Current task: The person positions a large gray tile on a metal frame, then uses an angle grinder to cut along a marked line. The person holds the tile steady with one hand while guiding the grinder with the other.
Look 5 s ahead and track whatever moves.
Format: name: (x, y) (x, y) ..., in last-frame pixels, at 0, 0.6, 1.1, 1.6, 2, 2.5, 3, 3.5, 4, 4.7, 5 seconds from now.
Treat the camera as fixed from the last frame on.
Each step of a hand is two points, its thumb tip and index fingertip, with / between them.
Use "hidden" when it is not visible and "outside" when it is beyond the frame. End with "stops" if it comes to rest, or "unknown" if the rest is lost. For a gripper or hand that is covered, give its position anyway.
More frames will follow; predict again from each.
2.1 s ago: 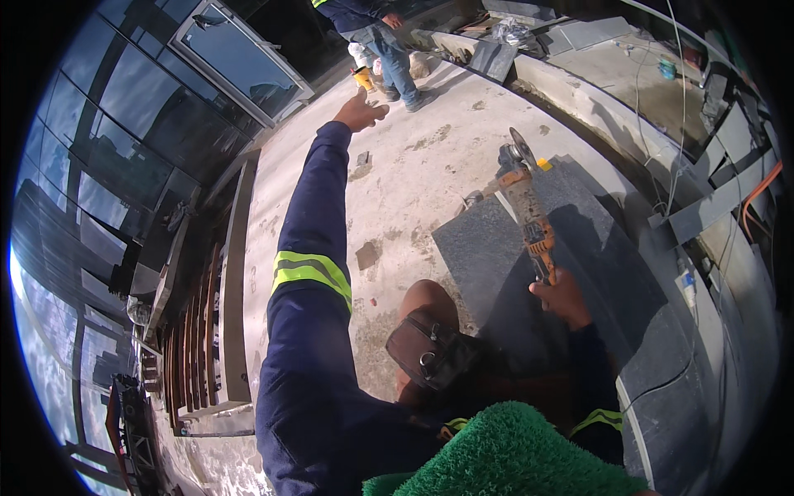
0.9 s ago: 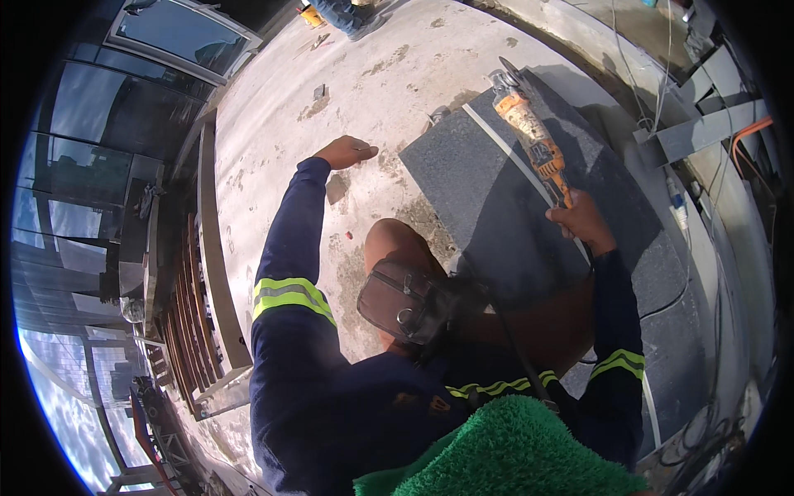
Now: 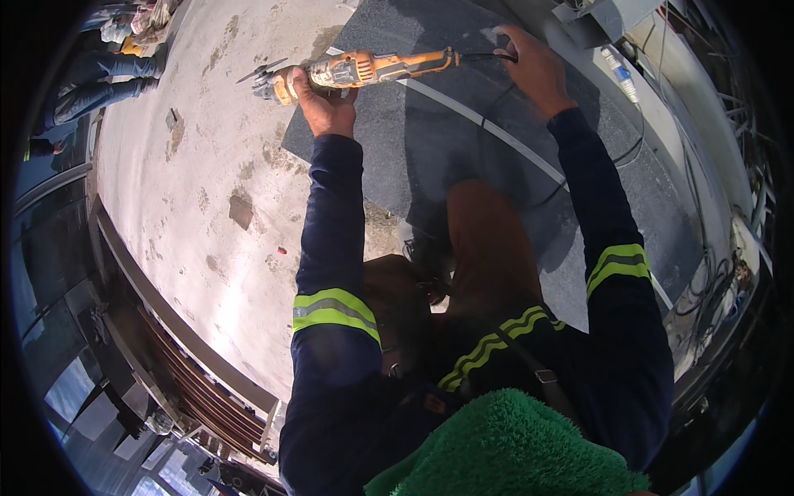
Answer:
orange angle grinder: (345, 71) (357, 98) (341, 75) stops
left hand: (296, 74)/(313, 64) (332, 82)/(336, 88) (318, 63)/(331, 63) (320, 63)/(333, 62) (319, 61)/(334, 61) (319, 61)/(333, 61) (320, 61)/(332, 61) (321, 61)/(334, 62) (320, 61)/(335, 67) (353, 90)/(331, 62) (359, 86)/(342, 63)
right hand: (507, 60)/(504, 40) (420, 143)/(421, 113) (391, 109)/(390, 92) (389, 108)/(386, 88) (388, 105)/(387, 89) (389, 109)/(387, 90) (386, 107)/(388, 90) (386, 109)/(388, 93) (379, 107)/(388, 93) stops

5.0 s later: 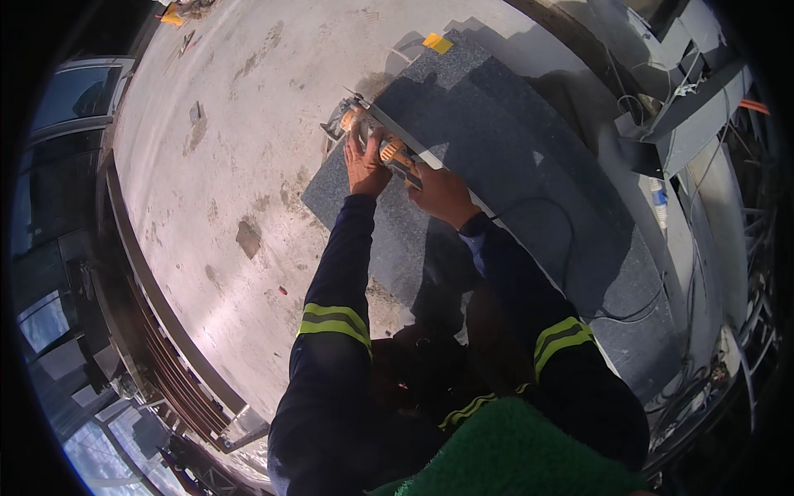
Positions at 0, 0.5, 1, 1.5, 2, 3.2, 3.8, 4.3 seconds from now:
orange angle grinder: (380, 140) (380, 140) (379, 140) (383, 144) (383, 144) (420, 180) (477, 287) (502, 315)
left hand: (394, 156)/(382, 128) (396, 160)/(389, 129) (394, 161)/(387, 129) (399, 165)/(391, 132) (398, 166)/(392, 134) (432, 204)/(447, 192) (491, 317)/(510, 318) (509, 339)/(530, 342)
right hand: (412, 190)/(422, 176) (410, 188)/(420, 175) (407, 190)/(417, 174) (414, 195)/(423, 178) (412, 196)/(421, 178) (457, 262)/(473, 229) (496, 363)/(510, 321) (497, 392)/(510, 356)

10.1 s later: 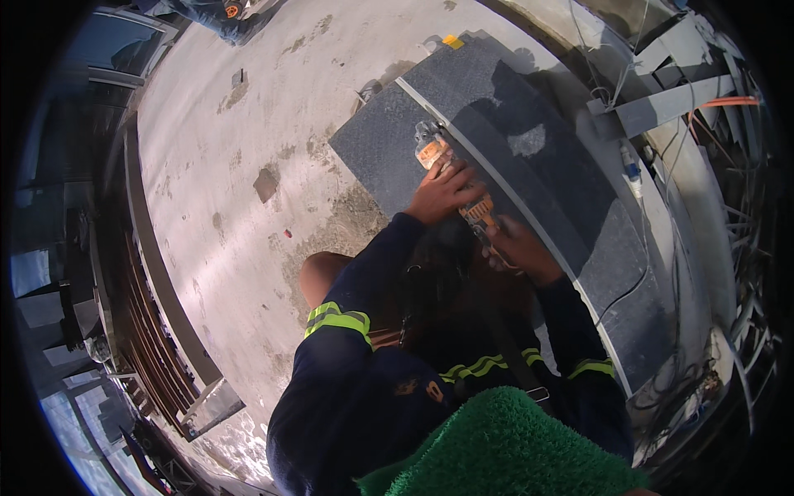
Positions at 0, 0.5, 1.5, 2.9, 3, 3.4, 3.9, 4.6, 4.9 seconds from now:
orange angle grinder: (458, 186) (486, 194) (520, 218) (513, 200) (510, 195) (477, 170) (412, 111) (405, 104) (404, 103)
left hand: (465, 199)/(484, 189) (484, 207)/(502, 198) (519, 222)/(531, 222) (512, 214)/(530, 214) (511, 210)/(529, 209) (481, 185)/(495, 174) (417, 124)/(419, 102) (408, 115)/(410, 95) (408, 116)/(410, 95)
right hand: (491, 234)/(487, 226) (520, 229)/(491, 234) (530, 261)/(500, 257) (545, 254)/(522, 251) (535, 254)/(519, 249) (504, 239)/(517, 224) (443, 159)/(450, 149) (430, 143)/(437, 138) (429, 144)/(436, 138)

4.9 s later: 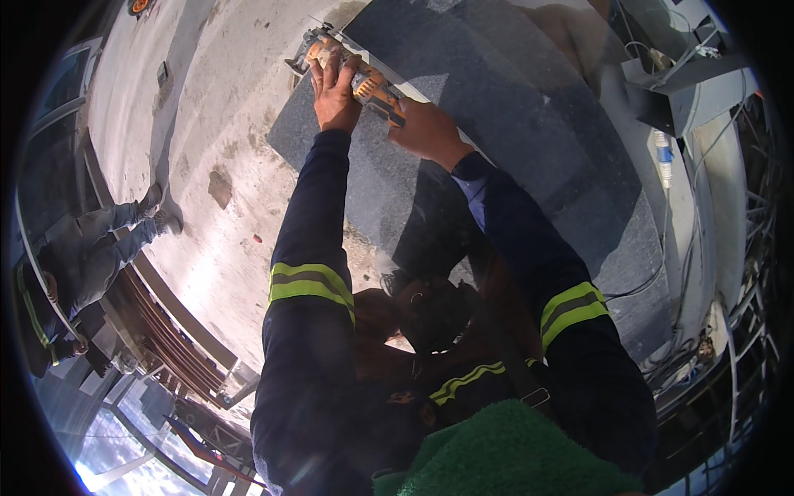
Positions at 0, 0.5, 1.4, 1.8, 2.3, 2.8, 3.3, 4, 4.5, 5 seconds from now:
orange angle grinder: (351, 73) (354, 77) (358, 78) (349, 73) (356, 77) (360, 80) (355, 76) (351, 72) (361, 81) (370, 88)
left hand: (362, 84)/(359, 58) (362, 86)/(361, 60) (370, 89)/(365, 63) (357, 82)/(356, 58) (365, 89)/(363, 62) (369, 91)/(365, 65) (362, 85)/(361, 60) (362, 83)/(360, 56) (369, 93)/(368, 65) (379, 101)/(379, 73)
right hand: (395, 132)/(404, 118) (395, 132)/(404, 117) (398, 136)/(405, 105) (384, 126)/(377, 85) (392, 136)/(384, 92) (397, 139)/(389, 94) (391, 131)/(384, 89) (386, 126)/(378, 84) (396, 141)/(388, 95) (408, 151)/(401, 104)

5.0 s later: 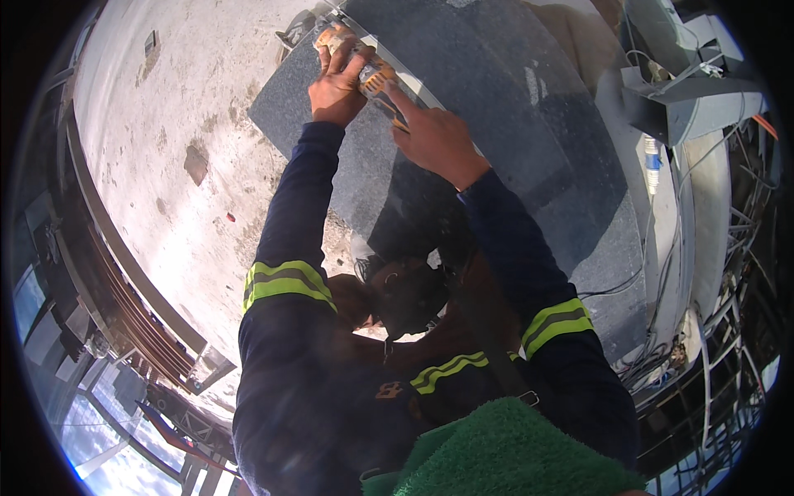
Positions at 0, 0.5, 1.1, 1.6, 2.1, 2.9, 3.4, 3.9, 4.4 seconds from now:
orange angle grinder: (362, 64) (355, 58) (364, 67) (367, 67) (350, 50) (353, 55) (357, 58) (373, 73) (354, 56)
left hand: (369, 79)/(373, 51) (363, 71)/(363, 44) (372, 82)/(373, 53) (373, 84)/(375, 54) (359, 65)/(360, 38) (363, 71)/(362, 43) (366, 73)/(366, 46) (380, 88)/(381, 59) (362, 69)/(363, 42)
right hand: (396, 132)/(393, 83) (387, 121)/(383, 74) (396, 134)/(393, 86) (400, 135)/(396, 86) (383, 108)/(378, 66) (386, 117)/(382, 73) (389, 119)/(386, 78) (405, 139)/(402, 91) (387, 115)/(383, 72)

